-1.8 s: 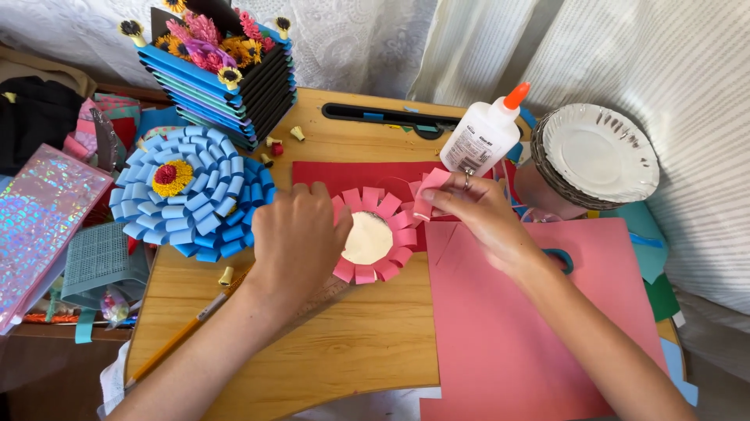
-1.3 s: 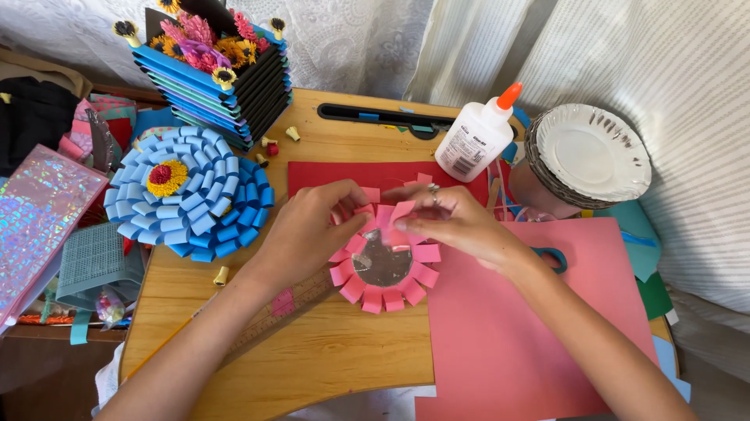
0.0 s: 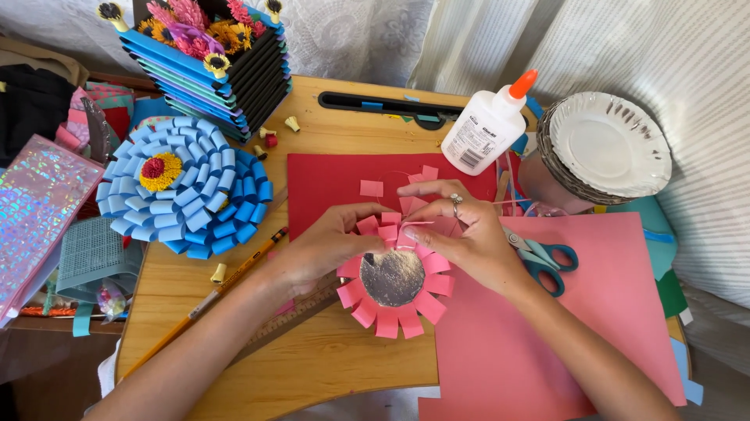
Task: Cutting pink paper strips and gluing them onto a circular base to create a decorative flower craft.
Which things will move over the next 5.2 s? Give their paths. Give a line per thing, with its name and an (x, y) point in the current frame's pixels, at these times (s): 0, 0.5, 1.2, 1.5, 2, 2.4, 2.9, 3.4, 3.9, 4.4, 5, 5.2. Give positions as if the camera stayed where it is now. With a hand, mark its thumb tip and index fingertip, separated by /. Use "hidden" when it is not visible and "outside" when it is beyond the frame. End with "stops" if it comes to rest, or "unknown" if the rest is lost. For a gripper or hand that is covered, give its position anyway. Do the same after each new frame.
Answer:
pink paper flower on round foil base: (393, 276) (393, 275) (395, 271) (394, 271) (392, 271) (392, 267) (393, 267) (394, 265) (395, 265) (394, 251) (398, 250) (400, 252)
looped pink paper petal: (409, 228) (407, 228) (408, 226) (407, 227) (406, 226) (403, 225) (403, 229) (402, 225) (404, 221) (403, 212) (409, 214) (410, 214)
left hand: (390, 249)/(408, 221) (398, 253)/(411, 218) (396, 250)/(408, 215) (393, 242)/(406, 212) (392, 244)/(407, 210) (391, 241)/(405, 208) (389, 241)/(405, 205) (388, 243)/(403, 206) (397, 238)/(403, 207) (390, 226)/(398, 191) (397, 225)/(398, 190) (400, 228)/(401, 191)
right hand: (405, 234)/(405, 226) (404, 230)/(404, 222) (407, 228)/(404, 219) (407, 228)/(403, 218) (409, 221)/(410, 203) (417, 226)/(403, 223) (400, 235)/(397, 221) (401, 229)/(396, 220) (405, 229)/(401, 219) (410, 226)/(412, 184) (403, 232)/(415, 224) (404, 233)/(415, 222)

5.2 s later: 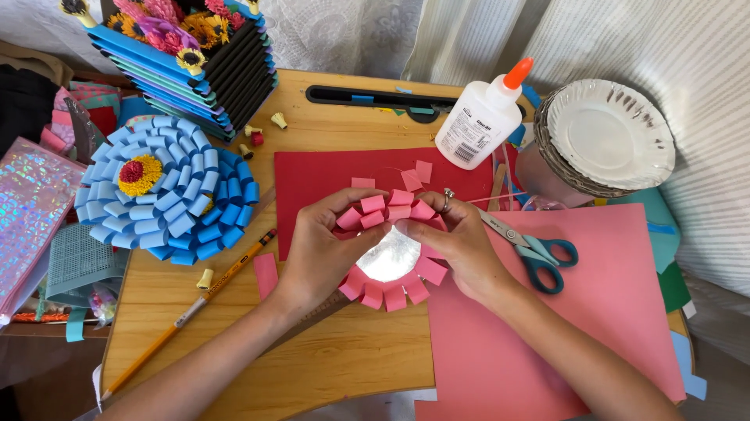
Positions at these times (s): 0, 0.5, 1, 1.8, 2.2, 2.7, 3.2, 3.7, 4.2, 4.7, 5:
left hand: (389, 228)/(389, 189) (388, 226)/(388, 191) (392, 229)/(393, 192) (387, 226)/(391, 198) (384, 228)/(395, 204) (385, 231)/(399, 206) (388, 235)/(403, 207) (384, 222)/(383, 187) (389, 226)/(392, 194) stops
right hand: (393, 232)/(405, 221) (399, 216)/(406, 211) (399, 218)/(407, 209) (398, 226)/(403, 220) (397, 219)/(399, 216) (398, 213)/(402, 220) (392, 224)/(400, 227) (388, 233)/(392, 214) (390, 231)/(392, 198) (412, 199)/(403, 186) (410, 207)/(408, 171)

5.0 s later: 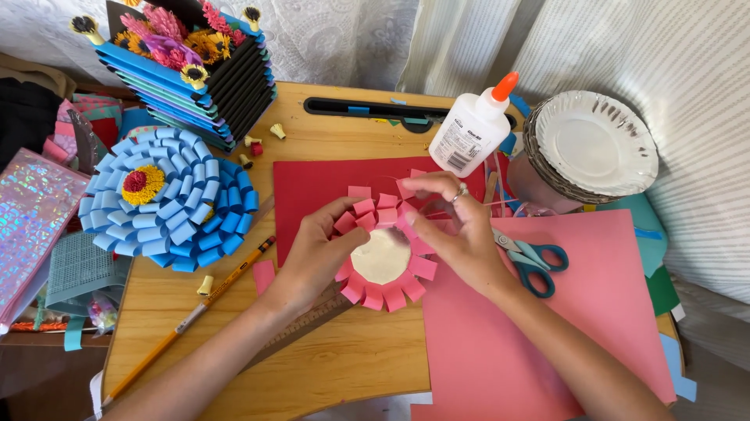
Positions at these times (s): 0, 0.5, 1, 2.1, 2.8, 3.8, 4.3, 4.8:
pink paper flower on round foil base: (381, 254) (383, 262) (380, 262) (386, 264) (387, 265) (385, 258) (383, 279) (384, 276)
left hand: (373, 237)/(388, 205) (379, 241)/(390, 206) (380, 236)/(386, 205) (376, 242)/(393, 206) (383, 242)/(391, 211) (389, 233)/(394, 221) (390, 225)/(391, 217) (388, 220)/(389, 215)
right hand: (405, 215)/(402, 181) (390, 226)/(388, 210) (388, 233)/(389, 219) (394, 224)/(397, 216) (396, 223)/(399, 215) (387, 238)/(398, 239) (384, 256)/(394, 255) (384, 252)/(395, 251)

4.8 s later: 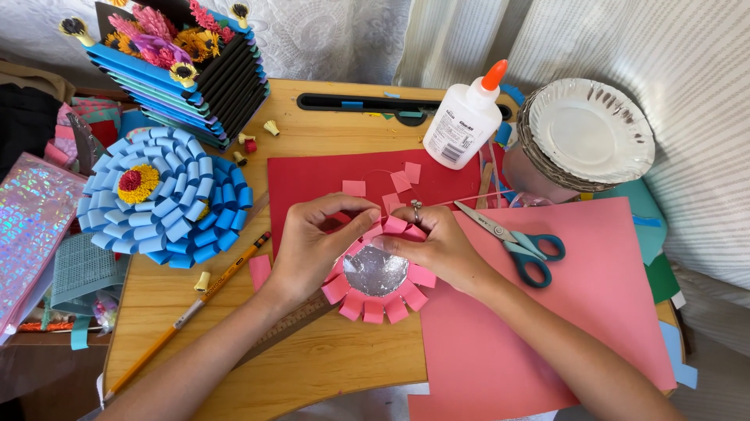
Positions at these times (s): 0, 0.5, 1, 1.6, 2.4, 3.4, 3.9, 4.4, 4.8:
pink paper flower on round foil base: (376, 269) (377, 265) (378, 249) (386, 242) (393, 215) (371, 229) (368, 234) (378, 238) (386, 233)
left hand: (378, 212)/(379, 208) (378, 211)/(381, 206) (380, 233)/(387, 210) (382, 249)/(392, 249) (374, 217)/(370, 194) (357, 195)/(359, 187) (370, 218)/(368, 189) (375, 232)/(373, 191) (375, 249)/(381, 190)
right hand: (376, 245)/(387, 244) (369, 240)/(383, 239) (374, 235)/(386, 228) (402, 237)/(412, 230) (408, 197)/(431, 163) (396, 210)/(407, 166) (392, 217)/(403, 173) (393, 209)/(402, 172) (396, 201)/(400, 177)

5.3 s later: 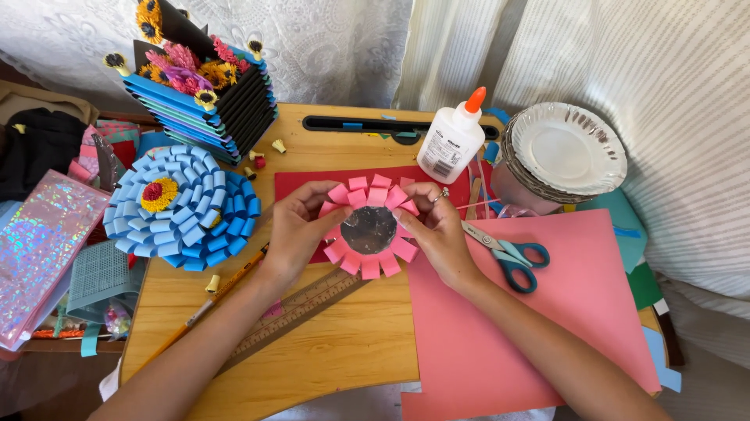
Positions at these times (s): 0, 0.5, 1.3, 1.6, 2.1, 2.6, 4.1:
pink paper flower on round foil base: (369, 228) (357, 224) (371, 232) (370, 237) (366, 246) (364, 238) (366, 204)
left hand: (355, 213)/(347, 185) (344, 193)/(339, 176) (359, 225)/(363, 192) (357, 223)/(362, 192) (357, 215)/(368, 194) (354, 208)/(364, 189) (343, 215)/(340, 164)
right hand: (395, 211)/(400, 192) (385, 218)/(390, 193) (397, 204)/(399, 185) (398, 205)/(405, 181) (389, 218)/(391, 201) (398, 212)/(396, 204) (401, 211)/(412, 173)

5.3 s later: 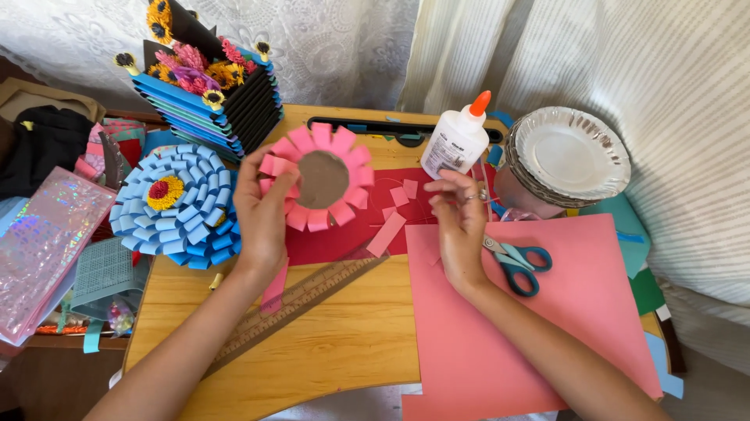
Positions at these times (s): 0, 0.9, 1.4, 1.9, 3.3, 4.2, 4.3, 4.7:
pink paper flower on round foil base: (319, 179) (366, 245) stops
flat pink paper strip: (386, 234) (423, 190) (390, 227) (383, 219) (361, 200) (350, 197) stops
white glue bottle with orange cap: (455, 144) (455, 144) (455, 144) (455, 144) (446, 154) (448, 181) (446, 182) (445, 186)
left hand: (290, 172)/(278, 148) (356, 218)/(348, 171) (378, 232)/(384, 228) (375, 229)/(380, 206) (360, 215)/(363, 208) (358, 214)/(357, 208) stops
right hand: (437, 198)/(442, 174) (443, 197)/(463, 182) (410, 215)/(433, 186) (384, 231)/(384, 213) (447, 176)/(506, 126) (425, 203)/(451, 166) (423, 204)/(450, 165) (418, 210)/(446, 172)

